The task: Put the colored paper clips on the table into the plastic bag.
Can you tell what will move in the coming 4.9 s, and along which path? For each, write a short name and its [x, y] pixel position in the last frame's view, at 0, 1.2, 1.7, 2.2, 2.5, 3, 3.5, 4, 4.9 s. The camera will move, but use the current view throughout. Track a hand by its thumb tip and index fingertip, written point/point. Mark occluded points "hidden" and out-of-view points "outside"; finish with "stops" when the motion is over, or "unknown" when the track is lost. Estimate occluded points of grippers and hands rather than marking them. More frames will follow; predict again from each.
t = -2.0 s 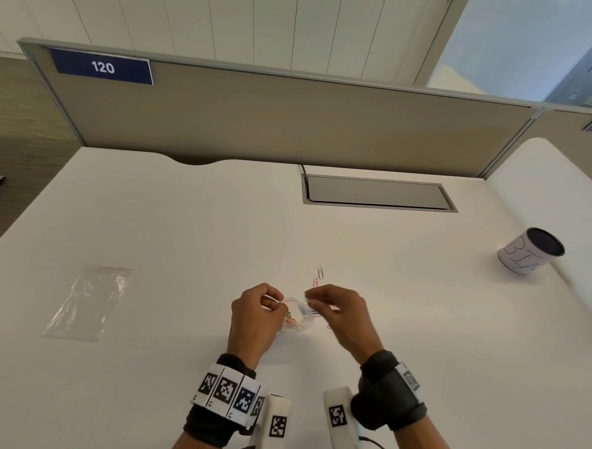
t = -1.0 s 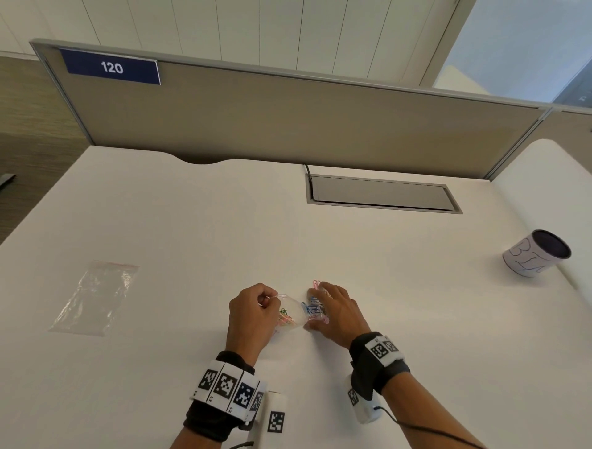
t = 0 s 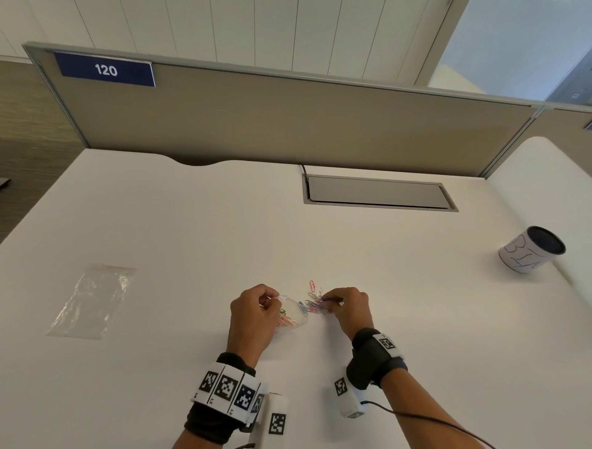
colored paper clips: [314, 302] [294, 308] [311, 300] [308, 303] [309, 305] [309, 304] [306, 286] [287, 315] hidden
right hand: [327, 304]/[323, 301] [302, 296]/[295, 292] [316, 307]/[322, 289] [311, 310]/[308, 295] [313, 310]/[306, 298] [318, 305]/[313, 307] [306, 290]/[305, 288] [297, 308]/[287, 311] [304, 311]/[293, 293]

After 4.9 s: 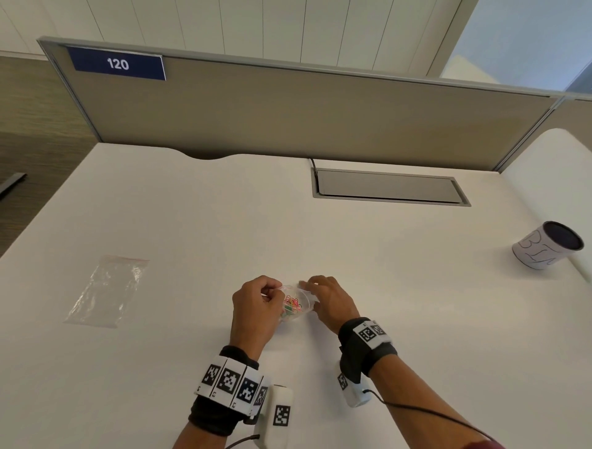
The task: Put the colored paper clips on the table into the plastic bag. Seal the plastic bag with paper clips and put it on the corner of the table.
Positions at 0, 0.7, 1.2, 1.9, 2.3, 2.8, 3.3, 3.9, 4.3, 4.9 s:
clear zip bag with paper clips: [294, 304] [292, 302] [289, 303] [287, 301] [288, 299] [283, 298] [299, 299] [345, 317] [393, 323] [425, 306]
left hand: [276, 289]/[281, 286] [272, 288]/[277, 284] [273, 287]/[277, 283] [266, 287]/[272, 283] [268, 286]/[274, 282] [266, 284]/[270, 275] [295, 307]/[293, 287] [332, 321]/[321, 313] [384, 329]/[369, 317] [410, 294]/[400, 286]
right hand: [313, 302]/[302, 285] [316, 295]/[312, 293] [297, 292]/[292, 289] [308, 304]/[309, 303] [313, 285]/[312, 285] [285, 309]/[291, 307] [313, 297]/[310, 296] [375, 307]/[370, 305] [422, 307]/[417, 306] [456, 286]/[466, 278]

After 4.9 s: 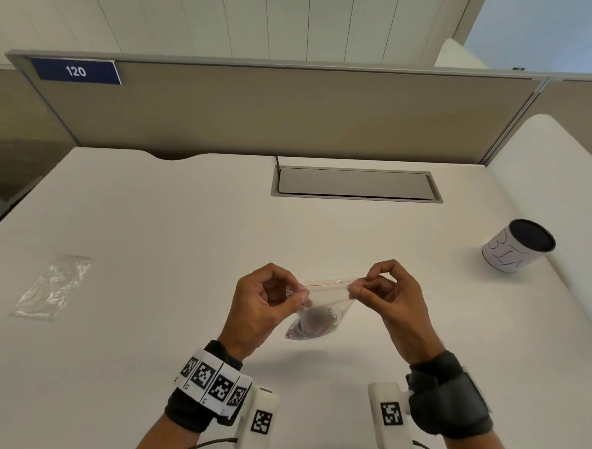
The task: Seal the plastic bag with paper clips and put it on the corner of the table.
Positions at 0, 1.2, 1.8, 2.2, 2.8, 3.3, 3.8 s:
clear zip bag with paper clips: [319, 311] [363, 313] [363, 308] [366, 320] [372, 313] [370, 310] [362, 321]
left hand: [304, 297]/[295, 289] [367, 299]/[358, 297] [356, 294]/[353, 295] [364, 304]/[360, 297] [350, 293]/[345, 292] [344, 289]/[342, 288] [355, 298]/[346, 294]
right hand: [353, 290]/[369, 282] [371, 297]/[387, 285] [378, 292]/[400, 288] [374, 298]/[389, 287] [386, 290]/[411, 286] [389, 288]/[417, 283] [370, 303]/[390, 287]

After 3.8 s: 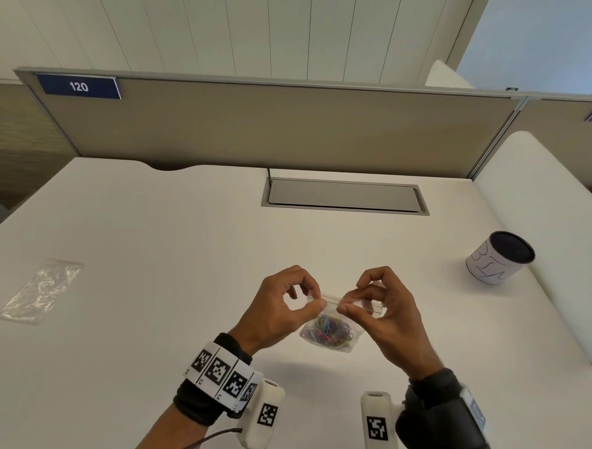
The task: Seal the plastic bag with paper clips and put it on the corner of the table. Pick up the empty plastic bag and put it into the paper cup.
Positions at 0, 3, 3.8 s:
clear zip bag with paper clips: [332, 325] hidden [247, 192]

